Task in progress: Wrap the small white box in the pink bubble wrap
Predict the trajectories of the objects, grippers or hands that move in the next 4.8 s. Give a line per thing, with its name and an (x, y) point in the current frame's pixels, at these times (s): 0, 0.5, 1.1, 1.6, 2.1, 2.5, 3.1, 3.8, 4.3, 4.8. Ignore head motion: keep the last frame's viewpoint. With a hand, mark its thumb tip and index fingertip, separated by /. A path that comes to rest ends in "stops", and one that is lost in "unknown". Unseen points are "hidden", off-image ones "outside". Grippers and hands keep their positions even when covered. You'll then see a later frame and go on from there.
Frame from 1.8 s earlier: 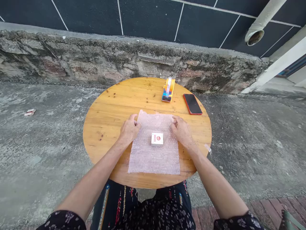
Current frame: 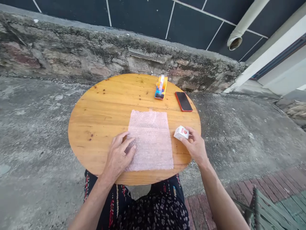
left hand: (133, 145)/(136, 139) (133, 145)/(136, 139) (145, 149)/(147, 138) (150, 155)/(154, 146) (148, 158)/(152, 149) (146, 158)/(152, 149) (148, 148)/(149, 137) (142, 149)/(142, 135) (139, 146)/(140, 133) (145, 143)/(147, 131)
right hand: (181, 138)/(185, 128) (176, 146)/(173, 137) (163, 149)/(161, 138) (150, 135)/(144, 135) (148, 124)/(144, 124) (151, 115)/(147, 114) (159, 133)/(155, 129) (154, 145)/(152, 134) (159, 154)/(156, 141) (151, 140)/(151, 129)

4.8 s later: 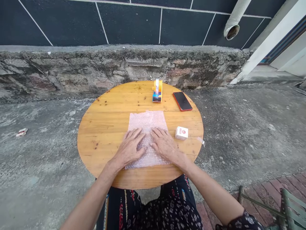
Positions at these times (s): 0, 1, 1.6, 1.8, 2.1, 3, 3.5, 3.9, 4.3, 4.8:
small white box: (182, 133) (162, 134) (154, 138) (146, 136) stops
left hand: (145, 147)/(146, 134) (137, 160)/(139, 152) (128, 155)/(132, 153) (134, 157)/(138, 151) (135, 156)/(140, 152) (135, 156)/(140, 152) (136, 156)/(140, 152) (136, 156)/(139, 152) (136, 156)/(140, 152) (134, 156)/(137, 152)
right hand: (151, 143)/(150, 133) (163, 140)/(163, 127) (156, 143)/(154, 132) (149, 141)/(145, 131) (149, 141)/(144, 131) (148, 143)/(143, 131) (148, 143)/(144, 132) (149, 142)/(144, 131) (149, 143)/(145, 132) (155, 154)/(152, 149)

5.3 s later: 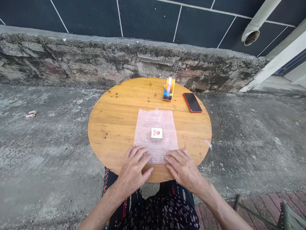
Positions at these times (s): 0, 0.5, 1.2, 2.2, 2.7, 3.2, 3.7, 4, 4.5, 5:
pink bubble wrap sheet: (156, 137) (156, 137) (156, 137) (156, 126) (156, 125) (156, 134) (155, 135) (155, 132) (155, 127) (155, 126)
left hand: (151, 166)/(154, 157) (151, 162)/(155, 159) (150, 160)/(152, 161) (148, 130)/(149, 132) (151, 134)/(150, 134) (150, 148)/(151, 151) (149, 150)/(150, 153) (148, 145)/(150, 148) (151, 133)/(154, 133) (153, 130)/(153, 130)
right hand: (168, 163)/(165, 161) (165, 143)/(163, 130) (162, 140)/(159, 128) (167, 129)/(169, 132) (171, 129)/(171, 134) (160, 136)/(153, 125) (159, 135)/(153, 126) (158, 137)/(153, 126) (168, 132)/(165, 126) (169, 137)/(164, 131)

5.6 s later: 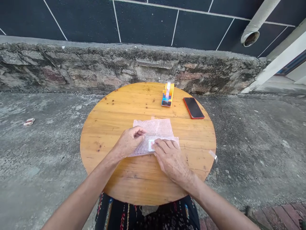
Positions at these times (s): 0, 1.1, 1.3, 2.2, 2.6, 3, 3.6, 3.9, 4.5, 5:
pink bubble wrap sheet: (153, 137) (152, 136) (152, 137) (154, 138) (154, 137) (156, 136) (160, 135) (160, 134) (159, 134) (161, 137)
left hand: (143, 136)/(145, 133) (152, 157)/(157, 144) (150, 159)/(155, 147) (142, 146)/(140, 148) (145, 146)/(142, 147) (147, 143)/(145, 145) (155, 146)/(154, 144) (151, 154)/(158, 149) (154, 151)/(158, 149) (151, 152)/(156, 151)
right hand: (157, 152)/(152, 146) (159, 154)/(151, 147) (157, 155)/(152, 147) (156, 155)/(153, 148) (156, 154)/(153, 149) (156, 153)/(153, 150) (161, 151)/(154, 150) (161, 150)/(156, 146) (162, 151)/(155, 145) (179, 147)/(178, 145)

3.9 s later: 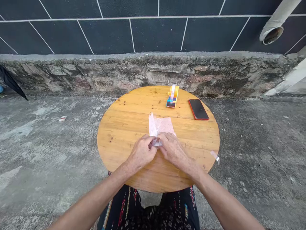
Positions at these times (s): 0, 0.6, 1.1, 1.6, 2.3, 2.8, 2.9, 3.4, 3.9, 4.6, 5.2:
right hand: (161, 144)/(156, 140) (162, 146)/(156, 139) (178, 143)/(179, 143) (166, 140)/(171, 144) (170, 139)/(173, 142) (165, 142)/(168, 141) (165, 141)/(167, 140) (163, 138)/(163, 138) (160, 138)/(162, 137) (162, 140)/(157, 137) (159, 140)/(156, 139)

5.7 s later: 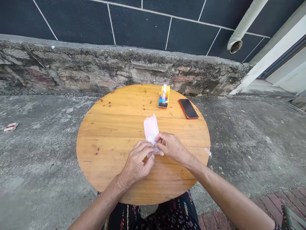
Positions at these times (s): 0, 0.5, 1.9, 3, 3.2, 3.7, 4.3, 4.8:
pink bubble wrap sheet: (153, 134) (153, 135) (155, 145) (155, 144) (155, 144) stops
left hand: (151, 154)/(157, 153) (150, 148)/(151, 144) (161, 168)/(163, 163) (156, 164)/(161, 165) stops
right hand: (159, 145)/(156, 144) (157, 145)/(155, 144) (162, 156)/(157, 157) (161, 155)/(157, 157) (162, 156)/(158, 157) (161, 156)/(157, 155) (161, 155)/(157, 154) (162, 155)/(157, 150)

